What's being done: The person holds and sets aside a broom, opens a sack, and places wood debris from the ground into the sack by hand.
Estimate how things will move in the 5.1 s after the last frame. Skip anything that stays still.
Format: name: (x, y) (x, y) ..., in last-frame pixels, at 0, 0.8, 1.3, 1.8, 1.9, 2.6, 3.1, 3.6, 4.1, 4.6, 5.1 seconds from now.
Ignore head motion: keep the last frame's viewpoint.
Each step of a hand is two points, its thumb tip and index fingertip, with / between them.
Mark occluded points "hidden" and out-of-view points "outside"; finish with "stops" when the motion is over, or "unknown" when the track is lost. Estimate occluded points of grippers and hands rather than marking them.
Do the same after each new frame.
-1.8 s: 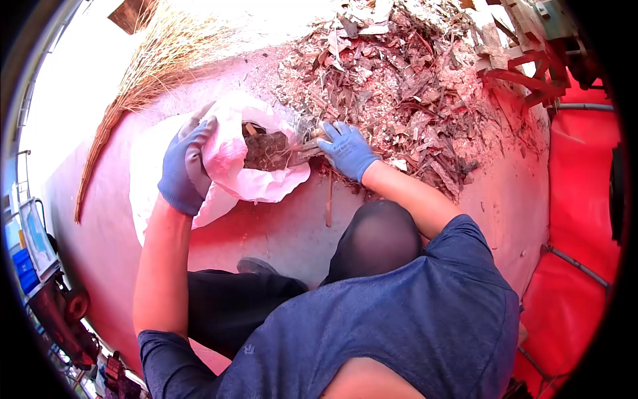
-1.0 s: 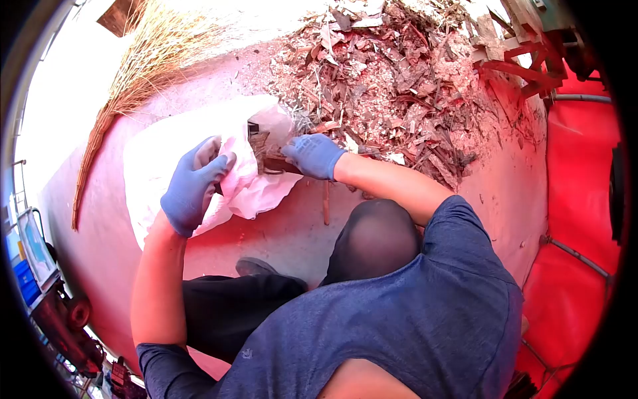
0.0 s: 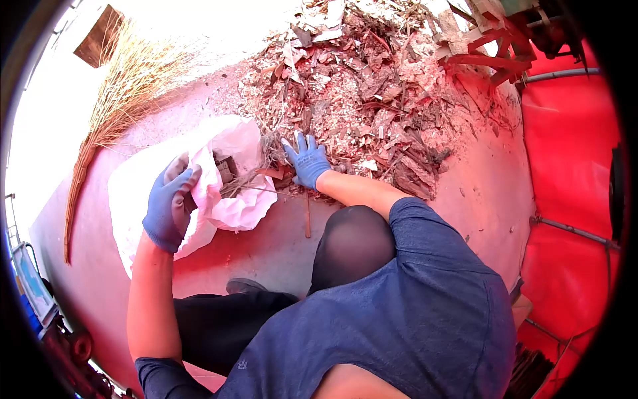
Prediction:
white woven sack: (197, 185) (198, 183) (190, 189) (176, 191) (173, 183) (177, 197) (172, 189) (180, 195) (212, 186) (230, 172) (234, 170)
handful of wood scraps with pale chip: (287, 160) (290, 144) (294, 160) hidden hidden hidden hidden hidden hidden hidden hidden
bunch of dark bark slabs: (413, 170) (413, 170) (413, 170) (413, 170) (413, 170) (413, 170) (413, 170) (413, 170) (413, 170) (413, 170) (460, 152)
left hand: (196, 168)/(207, 153) (197, 168)/(208, 152) (191, 173)/(201, 153) (220, 161)/(224, 137) (206, 159)/(208, 137) (142, 174)/(141, 144) (186, 175)/(183, 145) (169, 180)/(165, 155) (171, 171)/(179, 147) (199, 169)/(201, 143) (194, 160)/(200, 141)
right hand: (297, 175)/(287, 138) (298, 167)/(293, 119) (318, 171)/(304, 145) (223, 183)/(212, 158) (202, 174)/(196, 154) (259, 180)/(247, 146) (192, 174)/(188, 167) (203, 166)/(200, 139) (205, 192)/(189, 177) (385, 126)/(418, 123) (391, 135)/(409, 116)

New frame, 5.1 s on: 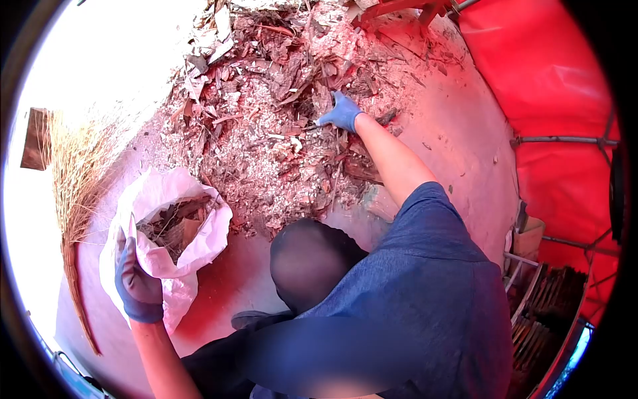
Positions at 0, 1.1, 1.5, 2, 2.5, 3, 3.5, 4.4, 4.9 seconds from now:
white woven sack: (167, 239) (170, 241) (155, 252) (140, 279) (134, 269) (142, 276) (138, 254) (144, 235) (150, 236)
bunch of dark bark slabs: (351, 155) (350, 168) (288, 211) (196, 241) (183, 249) (189, 248) hidden hidden hidden
handful of bark chips: hidden hidden hidden hidden hidden hidden (273, 71) (258, 70) (271, 105)
left hand: (131, 248)/(130, 228) (138, 252)/(134, 233) (140, 256)/(133, 234) (141, 258)/(143, 229) (126, 259)/(128, 233) (128, 252)/(136, 231) (100, 268)/(101, 245) (124, 266)/(115, 247) (123, 260)/(122, 239)
right hand: (321, 125)/(336, 95) (355, 182)/(363, 145) (342, 161)/(345, 130) (185, 251)/(170, 240) (132, 270)/(128, 274) (135, 273)/(128, 270) (167, 162)/(164, 146) (265, 85)/(266, 60) (267, 123)/(286, 75)

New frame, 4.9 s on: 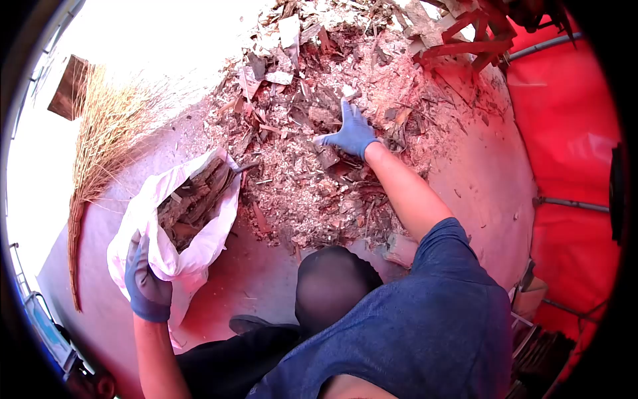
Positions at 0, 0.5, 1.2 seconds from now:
white woven sack: (179, 227) (173, 241) (153, 279)
handful of bark chips: (329, 125) (329, 109) (194, 200)
left hand: (145, 245)/(148, 223) (157, 264)/(149, 238) (173, 259)/(173, 239)
right hand: (320, 141)/(348, 97) (341, 124)/(345, 95) (174, 240)/(171, 226)

